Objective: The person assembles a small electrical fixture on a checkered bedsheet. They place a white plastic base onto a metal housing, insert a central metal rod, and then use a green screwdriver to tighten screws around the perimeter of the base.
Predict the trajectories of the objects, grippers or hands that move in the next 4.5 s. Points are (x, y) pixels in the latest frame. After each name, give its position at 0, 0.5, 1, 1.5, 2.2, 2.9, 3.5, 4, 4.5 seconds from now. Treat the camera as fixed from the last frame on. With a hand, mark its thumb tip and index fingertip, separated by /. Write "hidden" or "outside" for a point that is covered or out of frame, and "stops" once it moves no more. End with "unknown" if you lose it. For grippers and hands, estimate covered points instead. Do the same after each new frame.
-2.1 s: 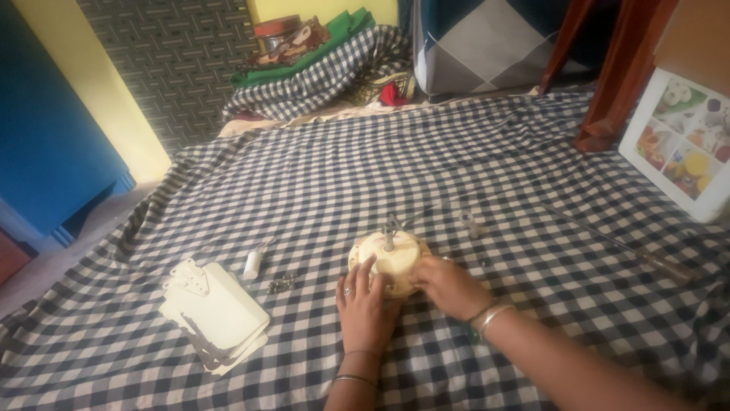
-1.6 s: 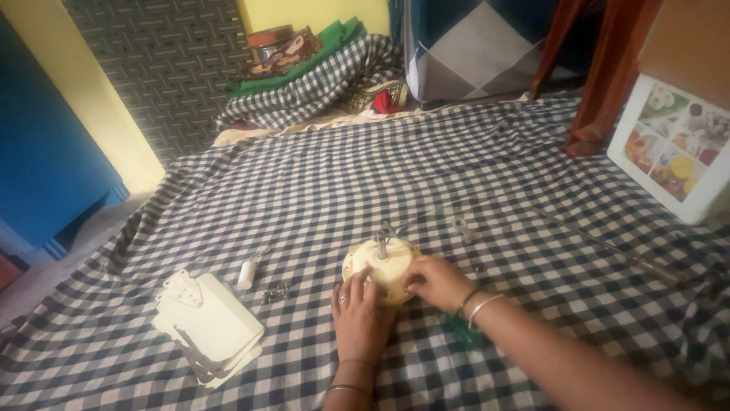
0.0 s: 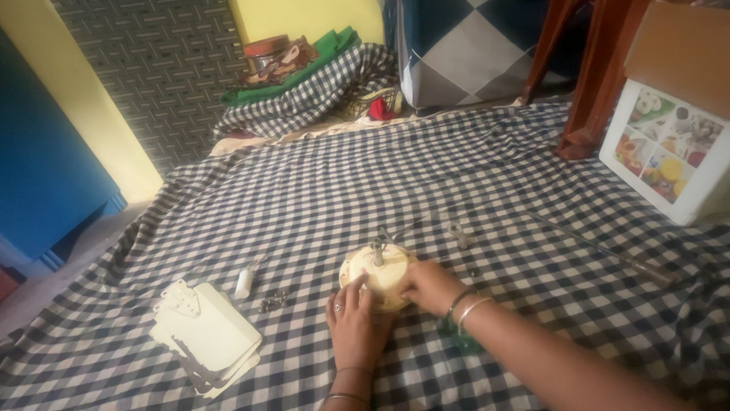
green-handled screwdriver: (459, 336) (459, 336) (459, 336) (459, 336) (456, 330) (460, 150) (425, 164) (414, 168) (415, 169)
left hand: (392, 314)/(373, 295) (391, 316)/(376, 294) (392, 315)/(379, 297) (390, 315)/(378, 298) (396, 316)/(394, 291) (396, 311)/(380, 283) (403, 302)/(393, 297) stops
right hand: (402, 296)/(400, 291) (404, 297)/(404, 292) (402, 294)/(400, 294) (408, 297)/(399, 293) (446, 308)/(427, 313) (465, 123)/(458, 125) (422, 138)/(417, 131) (409, 143)/(407, 131) (410, 142)/(408, 133)

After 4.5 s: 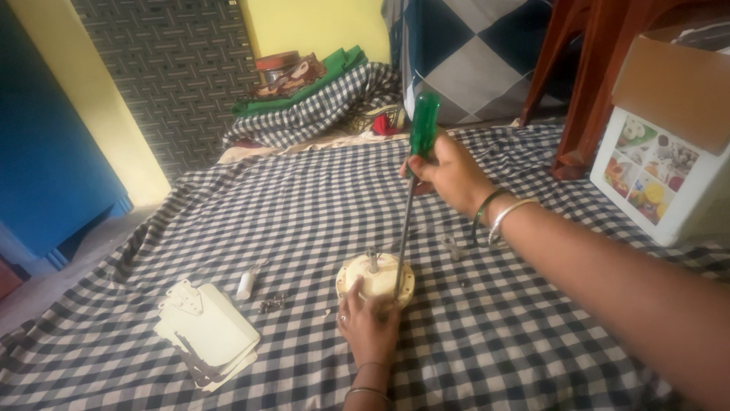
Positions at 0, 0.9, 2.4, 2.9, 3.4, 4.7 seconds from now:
green-handled screwdriver: (413, 180) (400, 193) (397, 193) (390, 195) (398, 189) (393, 195)
round cream fan motor housing: (375, 283) (391, 287) stops
left hand: (399, 309)/(391, 303) (406, 284)/(396, 277) (410, 244)/(394, 229) (395, 229)/(387, 225) (411, 229)/(397, 221) (400, 235)/(395, 231)
right hand: (409, 156)/(408, 148) (376, 182)/(396, 154) (375, 181)/(384, 159) (395, 192)/(384, 184) (393, 204)/(393, 202) (390, 208)/(394, 204)

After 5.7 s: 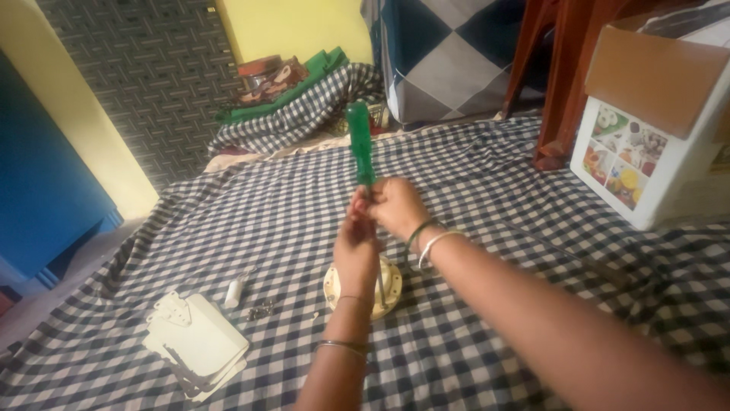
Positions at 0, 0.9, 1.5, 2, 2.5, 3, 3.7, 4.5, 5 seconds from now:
green-handled screwdriver: (368, 196) (375, 198) (371, 200) (354, 201) (355, 203) (359, 203) (377, 201) (365, 193) (369, 196)
left hand: (374, 231)/(364, 199) (367, 148)/(381, 151) (343, 195)/(340, 186) (358, 284)/(348, 280) (363, 299)/(338, 284) (373, 312)/(344, 285) (374, 312)/(334, 285) (374, 310)/(347, 285) (379, 311)/(344, 284)
right hand: (358, 204)/(354, 205) (372, 211)/(371, 215) (357, 183)/(365, 142) (337, 187)/(339, 180) (347, 195)/(331, 185) (355, 190)/(344, 177) (351, 179)/(369, 160) (351, 173)/(358, 152) (357, 174)/(362, 150)

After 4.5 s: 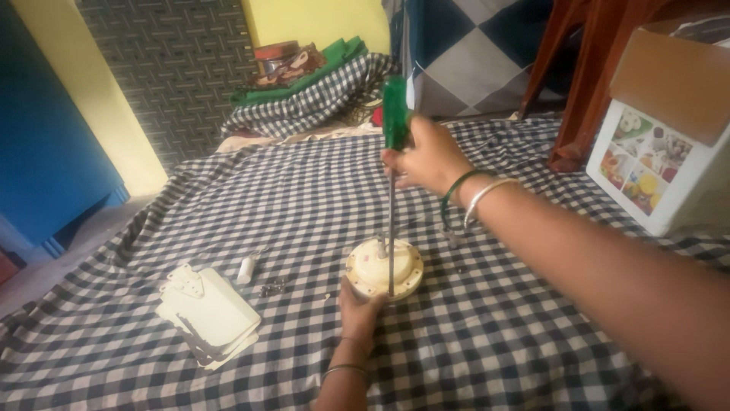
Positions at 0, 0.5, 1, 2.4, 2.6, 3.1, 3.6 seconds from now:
right hand: (381, 153)/(388, 133) (386, 155)/(392, 131) (370, 174)/(371, 164) (365, 148)/(379, 164) stops

